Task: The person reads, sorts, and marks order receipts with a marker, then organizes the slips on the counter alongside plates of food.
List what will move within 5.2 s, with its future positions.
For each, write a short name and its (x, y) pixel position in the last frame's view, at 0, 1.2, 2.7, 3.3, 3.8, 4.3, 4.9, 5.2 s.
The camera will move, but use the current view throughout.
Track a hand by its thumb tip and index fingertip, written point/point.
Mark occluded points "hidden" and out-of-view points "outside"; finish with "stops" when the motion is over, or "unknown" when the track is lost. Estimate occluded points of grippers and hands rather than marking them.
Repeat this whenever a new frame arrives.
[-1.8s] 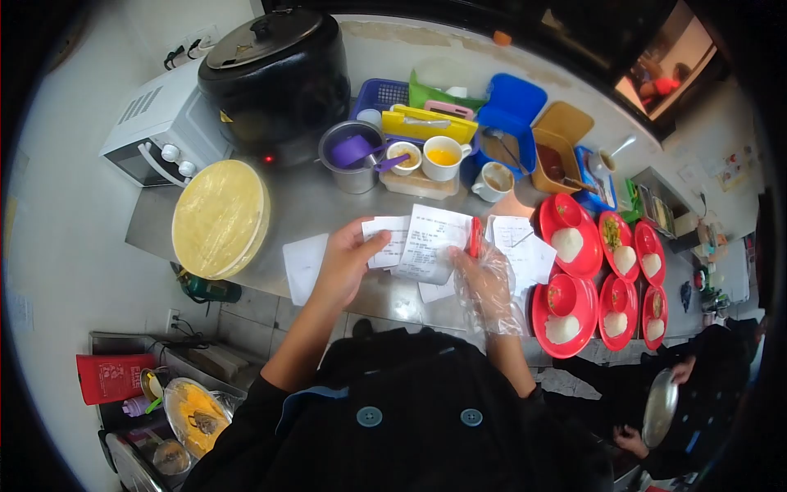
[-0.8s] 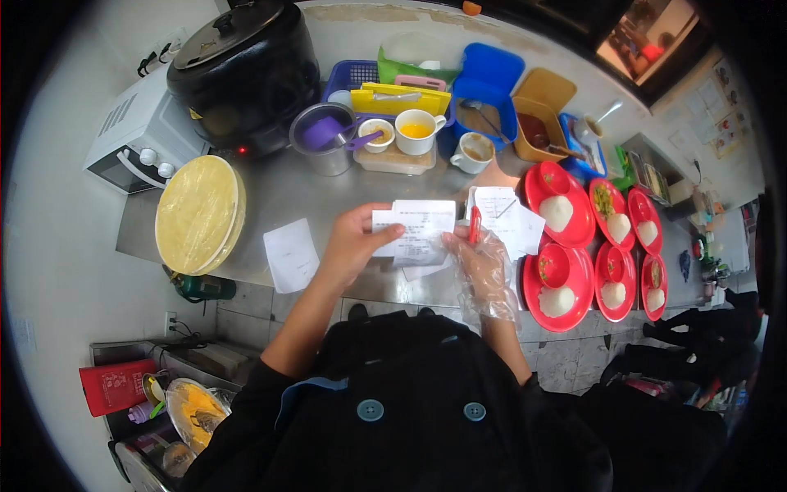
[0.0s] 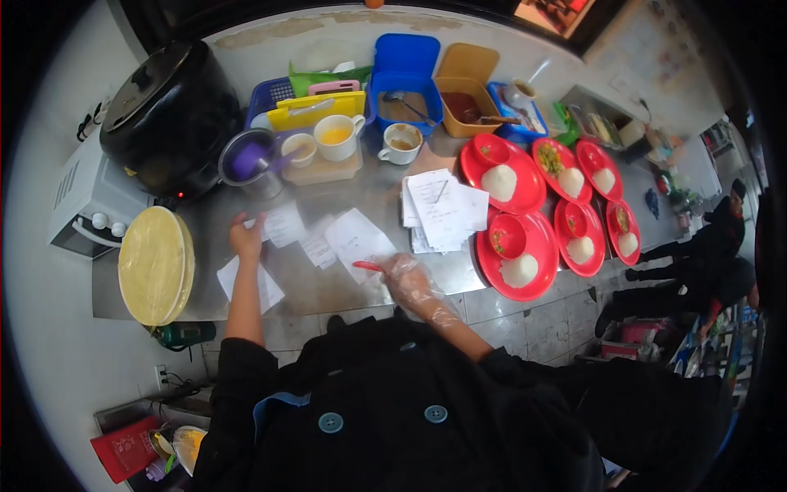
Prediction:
red marker: (368, 266) (363, 227) hidden hidden (469, 238) (469, 238) hidden hidden
left hand: (264, 215)/(244, 214) (374, 210)/(372, 198) (635, 298)/(644, 287) (638, 296)/(647, 286) (610, 273)/(612, 254) (587, 287)/(585, 276) (723, 367)/(729, 310) unknown
right hand: (386, 277)/(382, 262) (438, 206)/(449, 207) (672, 341)/(690, 329) (663, 341)/(671, 331) (632, 306)/(639, 293) (629, 279)/(631, 262) (672, 393)/(669, 373) unknown

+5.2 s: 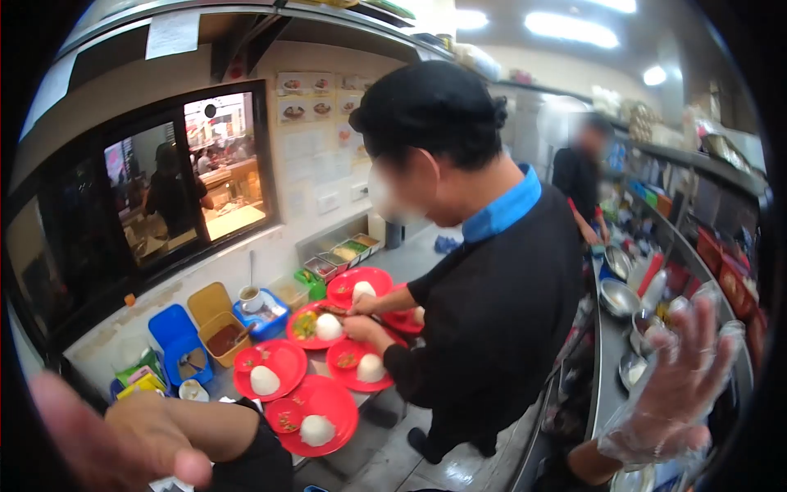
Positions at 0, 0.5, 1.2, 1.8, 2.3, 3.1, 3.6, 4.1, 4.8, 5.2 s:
red marker: hidden hidden hidden hidden hidden (196, 446) (220, 448) (215, 453) (220, 458) (222, 457)
handwritten paper slip: (195, 466) (195, 466) (195, 466) (195, 466) (195, 466) (195, 466) (175, 463) (135, 455) stops

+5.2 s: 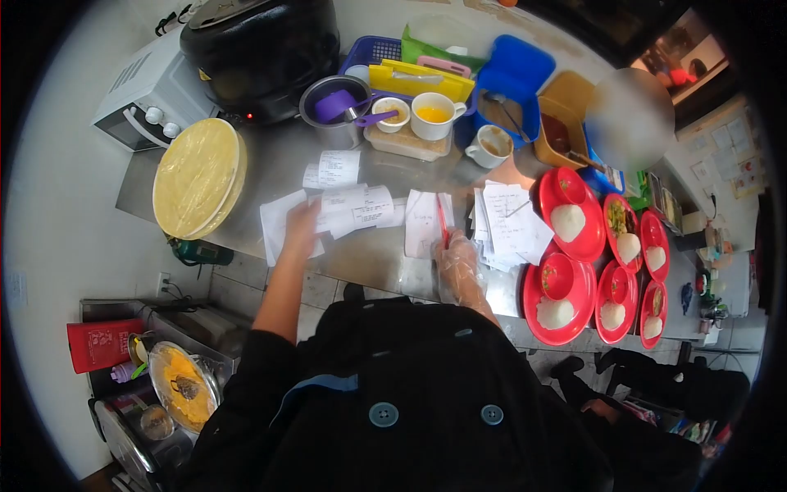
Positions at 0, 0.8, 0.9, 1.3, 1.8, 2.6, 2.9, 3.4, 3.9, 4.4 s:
long printed receipt: (353, 209) (345, 199) (342, 203) (342, 215) (378, 208) hidden hidden hidden (395, 235) (395, 235)
small printed receipt: (392, 213) (392, 213) (392, 213) (394, 212) (435, 226) (421, 222) (446, 214) (509, 194) (512, 306) (431, 133)
left hand: (319, 199)/(325, 201) (350, 212)/(310, 176) (343, 214)/(305, 176) (341, 224)/(305, 183) (373, 223)/(370, 191) (424, 213)/(426, 204) (422, 193)/(424, 189) (529, 180)/(547, 187) (548, 301)/(552, 317) (450, 119)/(469, 125)
right hand: (442, 240)/(450, 235) (418, 226)/(429, 201) (423, 226)/(435, 203) (407, 227)/(414, 202) (449, 213)/(453, 194) (437, 258)/(445, 246) (474, 304)/(482, 295) unknown

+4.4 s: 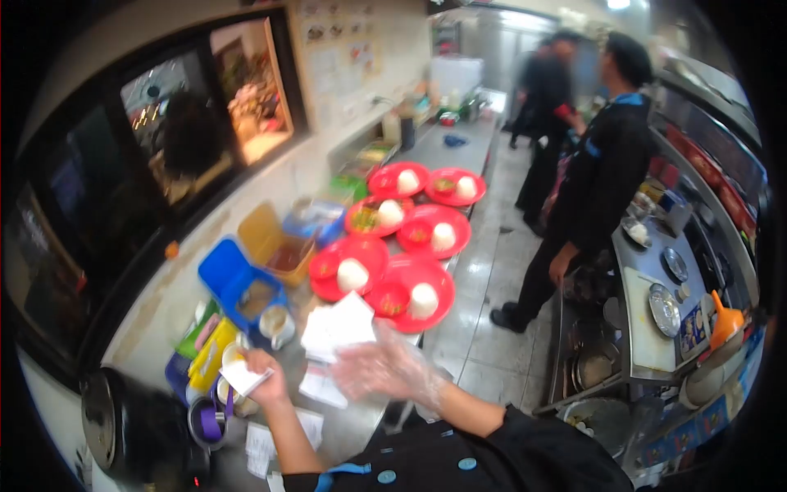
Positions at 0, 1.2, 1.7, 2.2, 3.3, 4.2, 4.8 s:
red marker: hidden (355, 346) (352, 345) (348, 345) (374, 373) (455, 256) (473, 239)
handwritten paper slip: (323, 385) (342, 377) (359, 345) (342, 388) (357, 404) (419, 283) (446, 256)
small printed receipt: (245, 375) (305, 367) (310, 369) (317, 382) (337, 397) (370, 316) (416, 261)
left hand: (238, 360)/(244, 350) (328, 386)/(294, 362) (305, 379)/(304, 369) (317, 390)/(310, 387) (345, 409)/(337, 404) (355, 318)/(353, 318) (420, 261)/(416, 260)
right hand: (395, 336)/(349, 368) (349, 371)/(341, 363) (355, 335)/(346, 324) (344, 374)/(345, 365) (361, 385)/(361, 385) (430, 268)/(434, 264) (453, 245)/(455, 242)

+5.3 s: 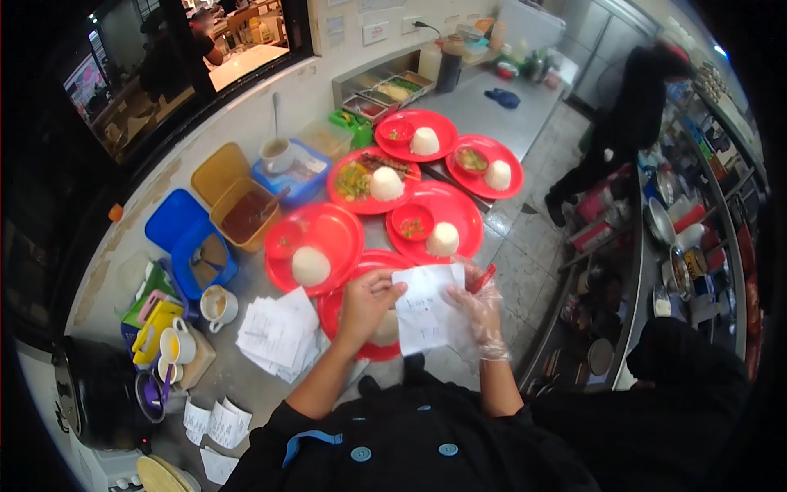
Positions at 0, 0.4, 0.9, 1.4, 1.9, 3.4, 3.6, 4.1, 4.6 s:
red marker: (483, 278) (527, 228) (529, 227) (523, 230) (517, 225) (331, 362) (270, 417) (254, 427) (252, 389)
handwritten paper slip: (432, 307) (490, 229) (497, 228) (494, 232) (488, 227) (308, 391) (258, 443) hidden hidden
left hand: (404, 284)/(402, 273) (383, 143)/(384, 143) (356, 126)/(348, 130) (361, 122)/(354, 129) (384, 128)/(378, 131) (274, 376)/(271, 367) (240, 441)/(238, 435) (216, 473)/(205, 481) (188, 429)/(174, 438)
right hand: (451, 284)/(458, 269) (500, 222)/(503, 222) (507, 220)/(508, 222) (502, 224)/(503, 225) (496, 219)/(496, 221) (308, 382)/(307, 370) (264, 430)/(266, 420) (264, 435)/(254, 421) (270, 397)/(244, 378)

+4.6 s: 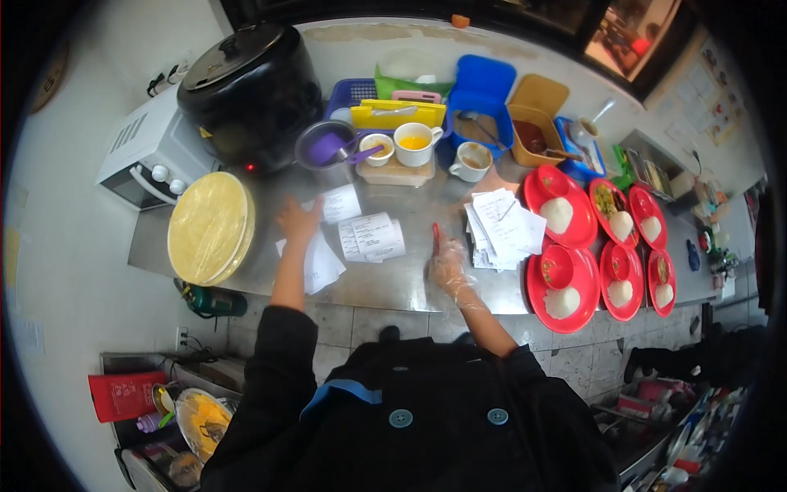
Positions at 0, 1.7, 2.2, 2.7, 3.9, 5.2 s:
red marker: (437, 239) (439, 259) (439, 259) hidden hidden hidden
left hand: (324, 203)/(289, 195) (583, 410)/(588, 405) (604, 410)/(607, 403) (635, 367)/(639, 362) unknown
right hand: (439, 259)/(439, 225) (528, 428)/(526, 428) (561, 413)/(555, 415) (600, 382)/(594, 384) (600, 404)/(595, 405) (520, 453)/(518, 451)

